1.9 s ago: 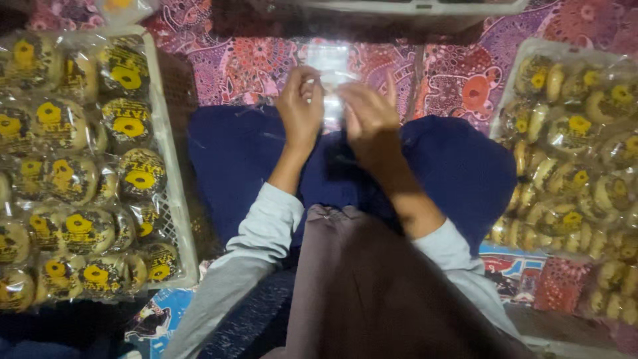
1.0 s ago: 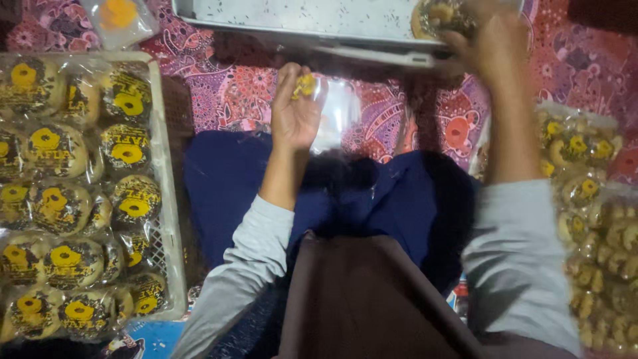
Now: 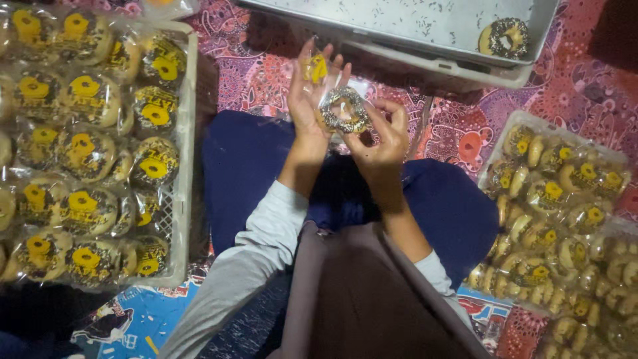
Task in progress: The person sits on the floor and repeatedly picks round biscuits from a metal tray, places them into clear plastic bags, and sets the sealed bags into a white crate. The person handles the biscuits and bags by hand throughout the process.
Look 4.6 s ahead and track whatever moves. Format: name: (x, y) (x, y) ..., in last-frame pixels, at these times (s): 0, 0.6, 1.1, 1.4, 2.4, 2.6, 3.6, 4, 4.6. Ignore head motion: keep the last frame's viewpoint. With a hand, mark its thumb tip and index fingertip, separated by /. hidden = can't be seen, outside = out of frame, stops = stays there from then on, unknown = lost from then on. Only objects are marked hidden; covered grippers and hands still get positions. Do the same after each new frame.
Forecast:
ring biscuit with chocolate sprinkles: (344, 110) (327, 98) (296, 126) (271, 178) (275, 172) (281, 171) (398, 128) hidden hidden
clear plastic bag with yellow logo: (323, 77) (317, 78) (295, 124) (270, 173) (274, 169) (280, 168) (398, 128) hidden hidden
clear plastic bag with yellow logo: hidden hidden hidden (335, 121) (335, 121) (335, 121) (365, 99) (375, 92) (357, 110)
left hand: (290, 66)/(311, 44) (332, 130)/(306, 111) (315, 167)/(313, 150) (249, 162)/(254, 157) (236, 164)/(233, 152) (250, 158)/(258, 153) (355, 93)/(356, 78) (370, 99)/(364, 90) (342, 93)/(343, 91)
right hand: (348, 129)/(365, 100) (333, 123)/(341, 86) (318, 145)/(309, 113) (275, 171)/(274, 166) (283, 174)/(270, 159) (287, 147)/(272, 147) (407, 115)/(412, 112) (376, 94)/(374, 88) (380, 104)/(385, 103)

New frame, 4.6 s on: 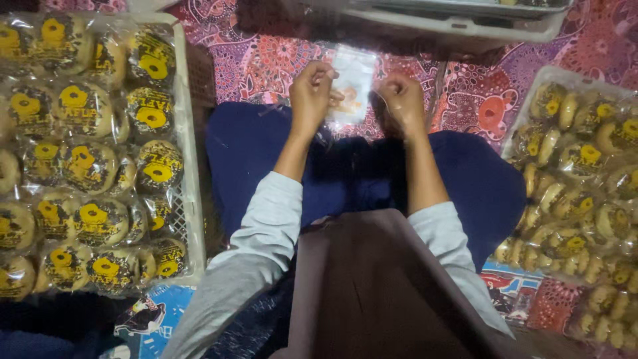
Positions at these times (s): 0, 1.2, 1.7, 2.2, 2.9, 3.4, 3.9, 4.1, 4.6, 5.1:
ring biscuit with chocolate sprinkles: outside outside outside outside outside outside (362, 52) (331, 60) (290, 118) (264, 181)
clear plastic bag with yellow logo: (346, 94) (382, 75) (394, 116) (387, 109) (350, 32) (323, 17) (309, 27) (293, 38) (247, 147) (210, 216)
left hand: (330, 74)/(332, 72) (333, 80)/(329, 74) (346, 84)/(343, 79) (328, 81)/(332, 71) (318, 21)/(319, 19) (297, 13)/(313, 10) (273, 18)/(293, 1) (271, 30)/outside (298, 161)/(289, 138) (230, 163)/(237, 155)
right hand: (374, 83)/(380, 81) (361, 90)/(359, 69) (369, 97)/(365, 85) (375, 106)/(378, 88) outside outside (362, 79)/(377, 41) (328, 85)/(340, 43) (300, 137)/(292, 108) (235, 185)/(228, 177)

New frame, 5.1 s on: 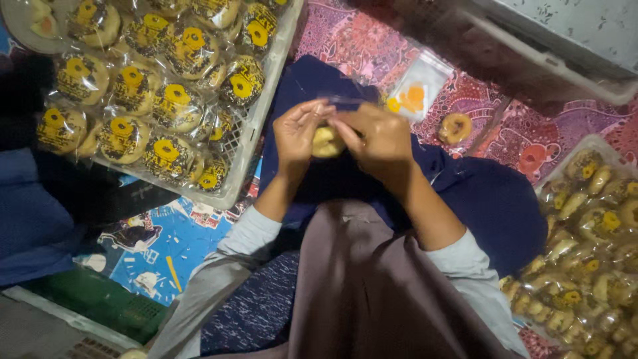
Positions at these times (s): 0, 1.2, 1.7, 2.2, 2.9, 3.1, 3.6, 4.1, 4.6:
ring biscuit with chocolate sprinkles: (455, 128) (455, 128) (455, 128) (456, 130) (424, 113) (445, 135) (507, 223) (554, 315) hidden
ring biscuit with chocolate sprinkles: (327, 141) (343, 101) (348, 133) (507, 133) (499, 137) (480, 162) (540, 238) (573, 321) hidden
clear plastic bag with yellow logo: (455, 128) (455, 128) (455, 128) (456, 130) (424, 113) (445, 135) (507, 223) (554, 315) hidden
clear plastic bag with yellow logo: (327, 132) (344, 101) (350, 132) (513, 132) (508, 139) (488, 164) (553, 244) (581, 325) hidden
left hand: (321, 106)/(328, 102) (326, 111)/(322, 115) (342, 139)/(332, 148) (470, 124)/(474, 114) (473, 109)/(471, 109) (489, 125)/(490, 137) (524, 217)/(520, 210) (430, 179)/(425, 178) (423, 174)/(418, 173)
right hand: (336, 121)/(333, 111) (370, 105)/(363, 109) (379, 137)/(376, 132) (531, 134)/(516, 126) (509, 141)/(519, 135) (504, 170)/(533, 157) (574, 258)/(578, 243) (601, 335)/(591, 336) (599, 308)/(608, 316)

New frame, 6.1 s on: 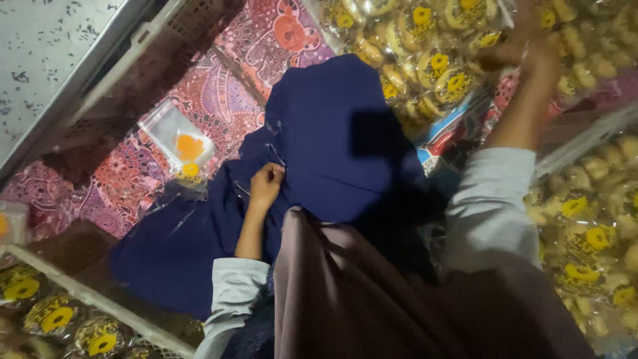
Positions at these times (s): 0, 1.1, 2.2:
right hand: (470, 52)/(505, 5) (408, 69)/(447, 20) (361, 7)/outside

